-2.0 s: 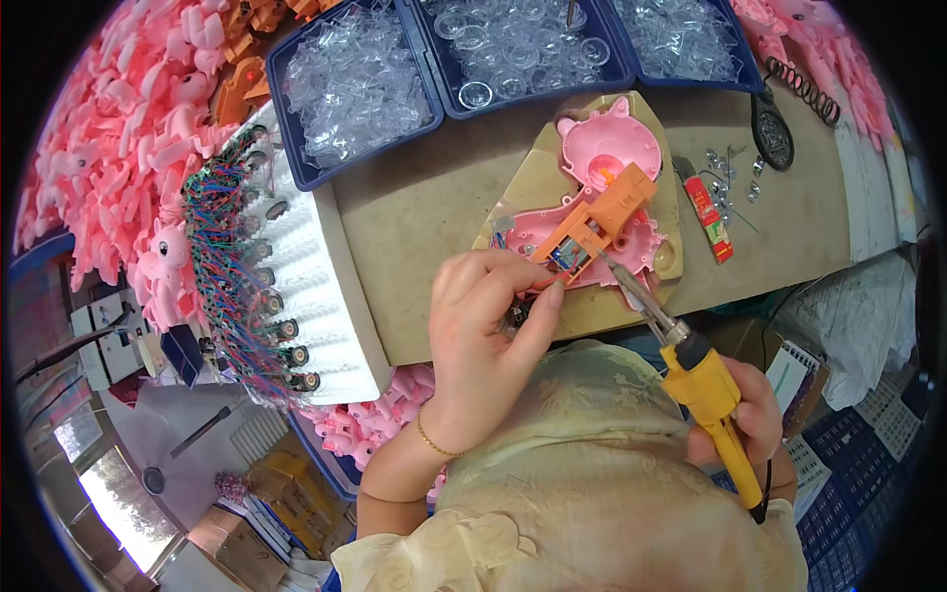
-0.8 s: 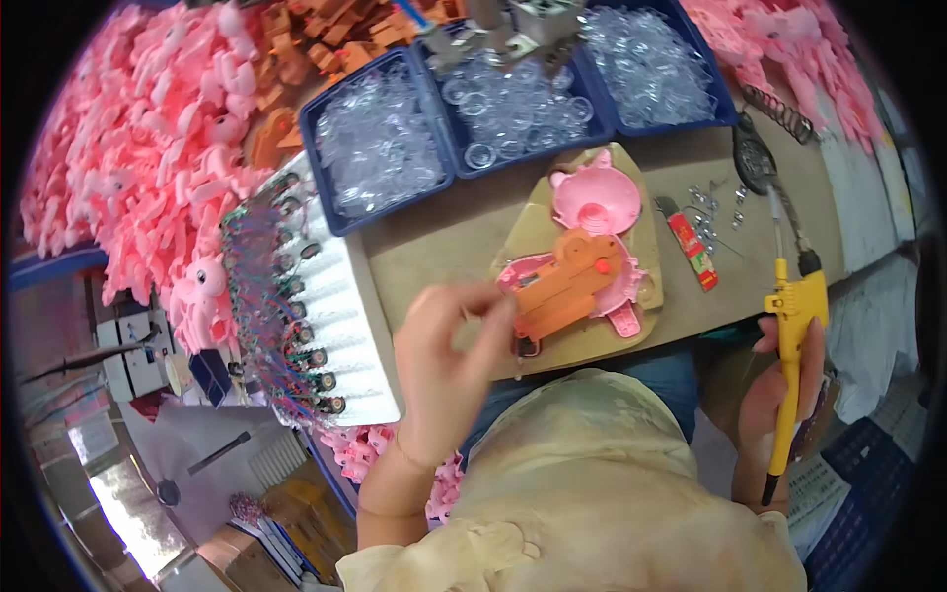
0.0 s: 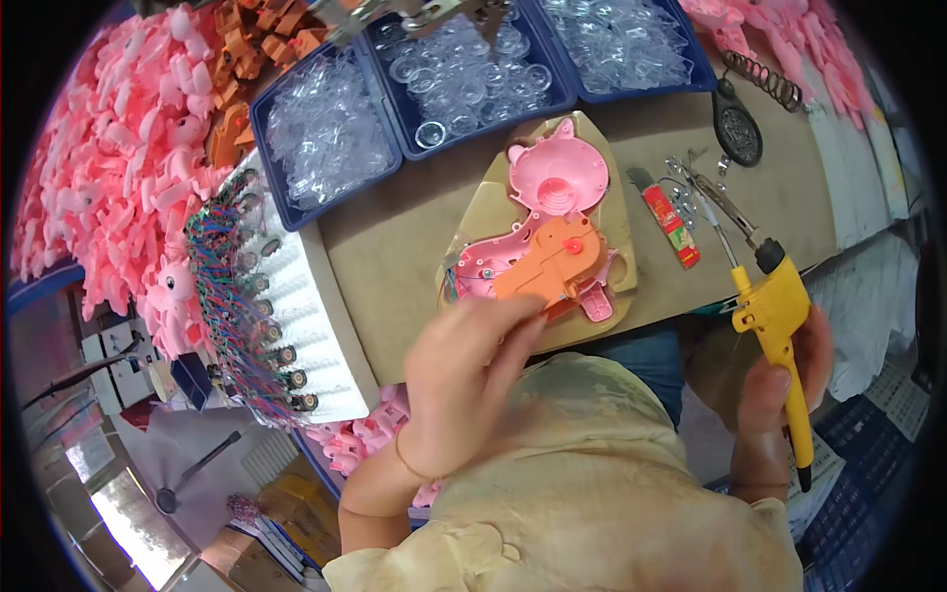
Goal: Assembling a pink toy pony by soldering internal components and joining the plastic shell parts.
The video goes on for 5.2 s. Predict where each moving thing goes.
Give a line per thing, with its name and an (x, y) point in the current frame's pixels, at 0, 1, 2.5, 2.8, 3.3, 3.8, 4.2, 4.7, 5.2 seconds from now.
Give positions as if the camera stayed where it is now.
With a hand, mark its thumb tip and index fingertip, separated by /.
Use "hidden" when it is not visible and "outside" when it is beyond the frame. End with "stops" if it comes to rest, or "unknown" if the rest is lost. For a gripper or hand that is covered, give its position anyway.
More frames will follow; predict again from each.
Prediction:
yellow soldering gun: (774, 306) (741, 363) (702, 393) (867, 272) (821, 145) stops
orange plastic gearbox: (550, 266) (549, 255) (555, 243) (526, 274) (560, 260) (550, 281) (546, 213) (594, 303) (524, 319)
small round speaker with colored wires: (491, 334) (491, 334) (491, 334) (491, 334) (491, 334) (475, 343) (384, 187) (460, 181) (435, 224)
left hand: (536, 338)/(539, 320) (566, 320)/(562, 312) (559, 316)/(554, 316) (532, 337)/(528, 331) (439, 349)/(435, 337) (487, 351)/(473, 336) (418, 258)/(406, 240) (473, 320)/(465, 287) (485, 333)/(472, 297)
right hand: (768, 391)/(805, 305) (740, 448)/(798, 351) (686, 457)/(730, 420) (852, 320)/(871, 270) (781, 214)/(777, 199) (583, 254)/(581, 236) (622, 197)/(647, 175) (648, 283)/(652, 266) (519, 315)/(494, 293)

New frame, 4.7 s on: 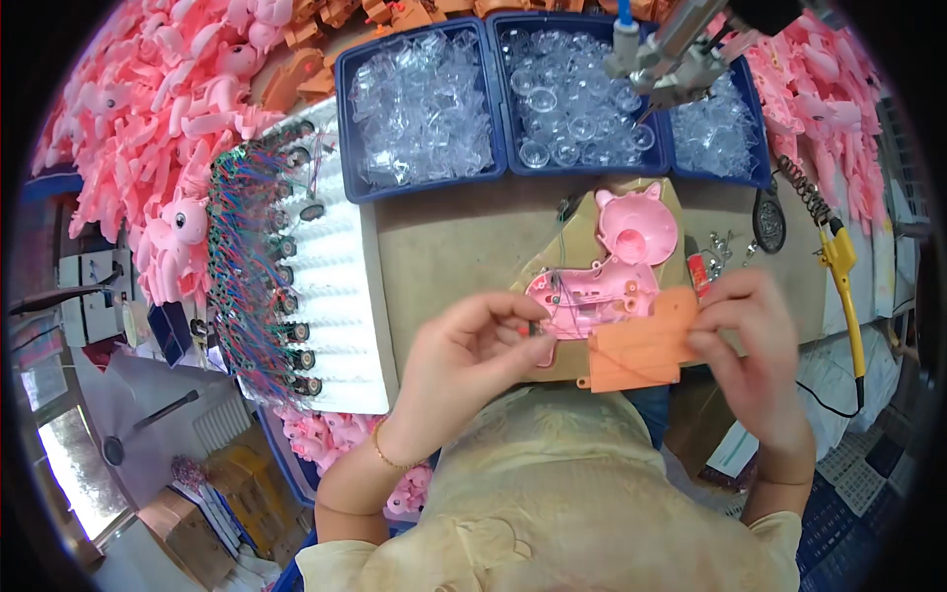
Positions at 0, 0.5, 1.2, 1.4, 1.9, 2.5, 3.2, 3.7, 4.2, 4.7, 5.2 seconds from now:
orange plastic gearbox: (645, 345) (582, 347) (582, 347) (582, 347) (582, 347) (582, 347) (589, 380) (589, 368) stops
small round speaker with colored wires: (567, 209) (510, 236) stops
left hand: (542, 340)/(537, 306) (529, 351)/(522, 314) (513, 352)/(525, 323) (516, 361)/(534, 315) (520, 352)/(525, 305) (520, 350)/(521, 306) (565, 293)/(578, 285) (565, 264)/(556, 263) (586, 292)/(581, 248) (598, 284)/(587, 268) (581, 287)/(566, 270)
right hand: (694, 337)/(706, 326) (572, 342)/(554, 316) (572, 323)/(575, 318) (576, 328)/(575, 327) (545, 307)/(536, 272) (549, 313)/(544, 274) (610, 409)/(624, 403) (627, 282)/(636, 242) (634, 341)/(629, 323) (654, 346)/(652, 330) (603, 301)/(609, 295)

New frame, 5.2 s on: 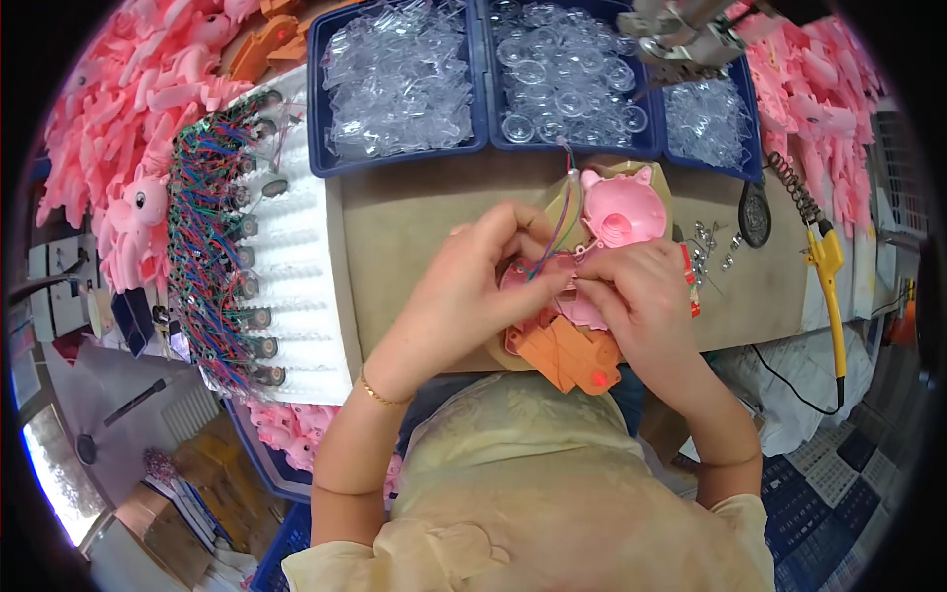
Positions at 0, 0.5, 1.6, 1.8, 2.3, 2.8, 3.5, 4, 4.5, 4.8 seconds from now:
orange plastic gearbox: (568, 354) (568, 354) (570, 357) (582, 310) (569, 301) (584, 293) (599, 295) stops
small round speaker with colored wires: (488, 224) (488, 224) (488, 224) (488, 224) (488, 224) (488, 224) (488, 224) (539, 201) (623, 259) (618, 226)
left hand: (562, 273)/(545, 254) (563, 262)/(562, 247) (546, 226)/(520, 216) (529, 189)/(531, 181) (499, 346)/(527, 314) (522, 353)/(540, 305) (534, 265)/(512, 241) (538, 302)/(560, 272) (544, 264)/(536, 241) (542, 294)/(555, 276)
right hand: (583, 287)/(590, 281) (583, 293)/(580, 275) (579, 398)/(599, 320) (603, 346)/(599, 275) (604, 338)/(586, 267) (615, 341)/(623, 264) (571, 216)/(558, 194) (632, 270)/(617, 240) (626, 255)/(626, 252) (610, 236)/(609, 207)

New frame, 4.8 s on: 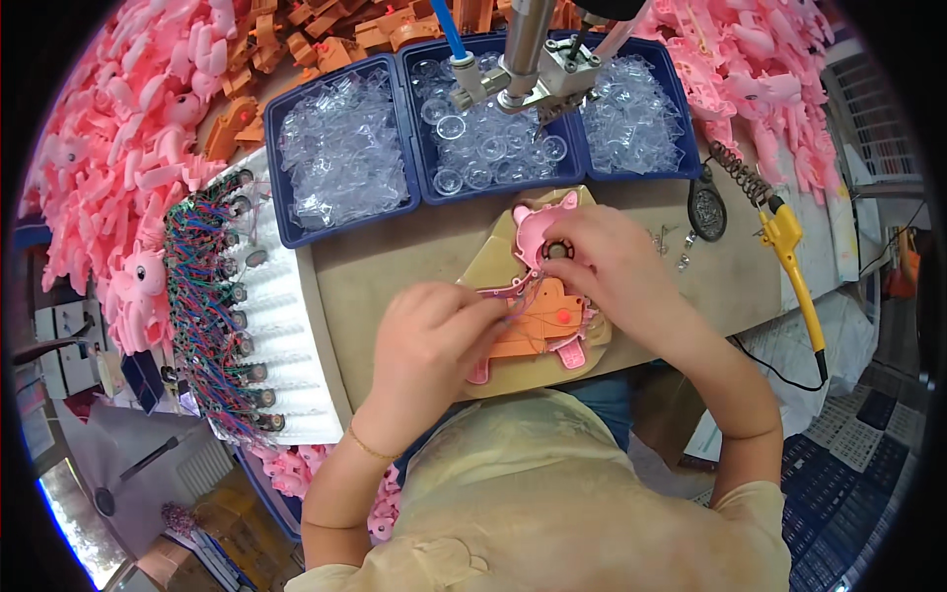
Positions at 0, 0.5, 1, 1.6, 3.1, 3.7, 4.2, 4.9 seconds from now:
small round speaker with colored wires: (558, 252) (552, 261) (549, 258) (542, 258) (548, 270) stops
left hand: (495, 325)/(502, 308) (495, 325)/(503, 299) (502, 331)/(507, 309) (498, 329)/(503, 308) (513, 372)/(541, 349) (520, 384)/(525, 336) (491, 358)/(500, 324) (504, 289)/(503, 275)
right hand: (555, 262)/(549, 235) (565, 271)/(556, 248) (563, 262)/(556, 248) (553, 261)/(551, 247) (601, 412)/(599, 394) (605, 375)/(605, 365) (571, 311)/(564, 279) (556, 289)/(541, 272)

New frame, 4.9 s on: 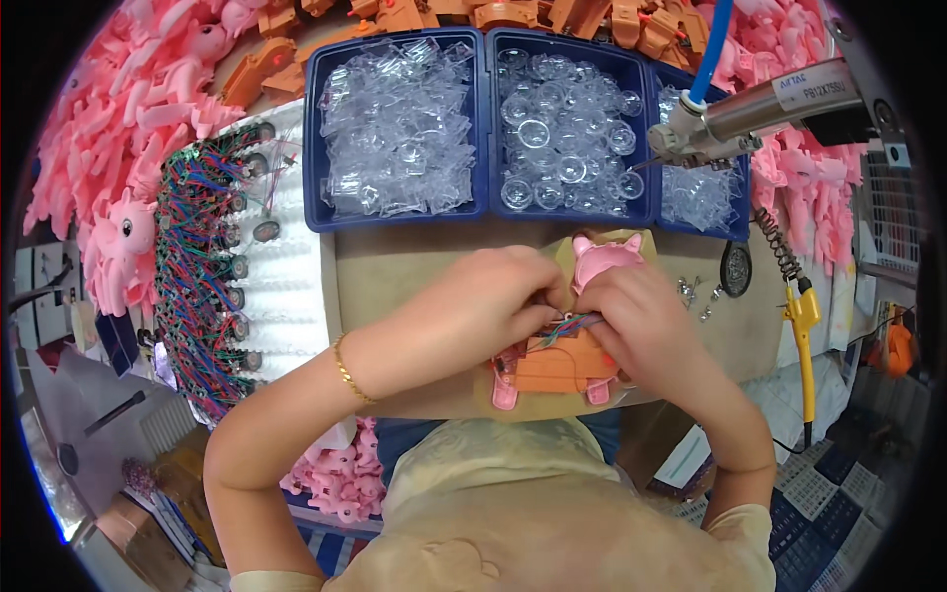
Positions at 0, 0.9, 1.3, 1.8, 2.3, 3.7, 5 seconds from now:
orange plastic gearbox: (564, 361) (564, 361) (530, 392) (533, 393) (540, 407) (565, 402) (565, 402)
pink pony shell half: (593, 299) (572, 338) (572, 339) (575, 339) stops
tan molded holding jig: (574, 326) (561, 342) (556, 347) (559, 344) (564, 344) (566, 353) (566, 353)
left hand: (546, 317)/(547, 302) (513, 419)/(488, 310) (509, 411)/(495, 328) (501, 411)/(508, 333) (495, 412)/(507, 338) (553, 332)/(536, 322) (556, 342)/(553, 321)
right hand: (592, 324)/(586, 307) (628, 367)/(637, 336) (546, 409)/(543, 360) (555, 403)/(551, 355) (551, 432)/(564, 374) (579, 403)/(591, 368) (589, 327)/(595, 304)

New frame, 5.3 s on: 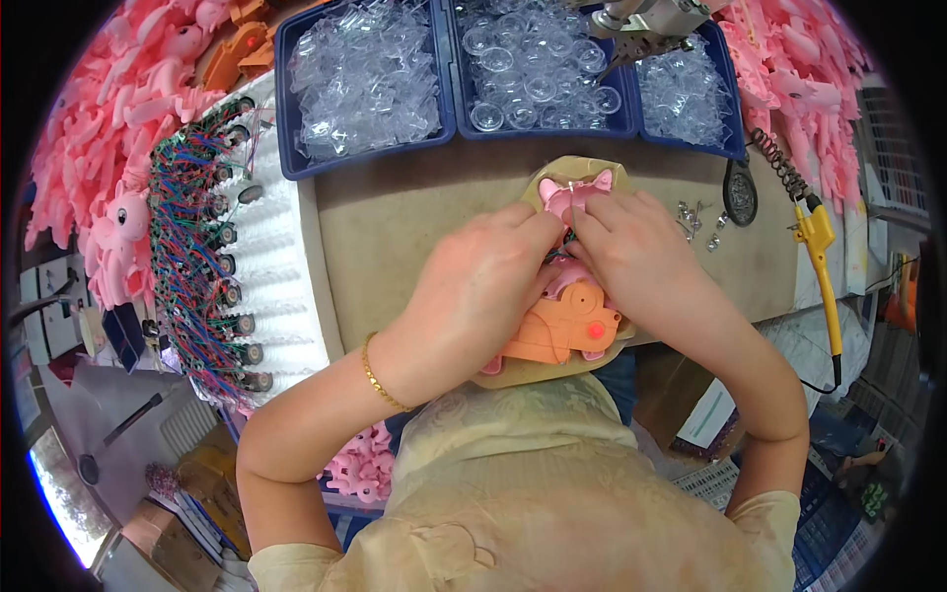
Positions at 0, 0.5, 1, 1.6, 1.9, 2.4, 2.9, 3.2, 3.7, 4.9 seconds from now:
small round speaker with colored wires: (570, 240) (575, 232) (586, 239) (584, 250) (581, 267) (597, 287) (606, 258) (598, 227) (596, 215) (578, 240)
left hand: (552, 270)/(547, 244) (554, 261)/(546, 237) (542, 239)/(535, 223) (560, 248)/(558, 230) (526, 228)/(523, 216) (380, 231)/(403, 216) (471, 273)/(440, 217) (525, 272)/(505, 252) (532, 283)/(526, 253) (505, 364)/(451, 256)
right hand: (578, 256)/(579, 228) (589, 236)/(582, 212) (604, 240)/(590, 205) (590, 243)/(578, 235) (589, 258)/(580, 255) (615, 264)/(583, 265) (627, 244)/(609, 235) (591, 241)/(593, 212) (609, 233)/(598, 200) (625, 319)/(636, 279)

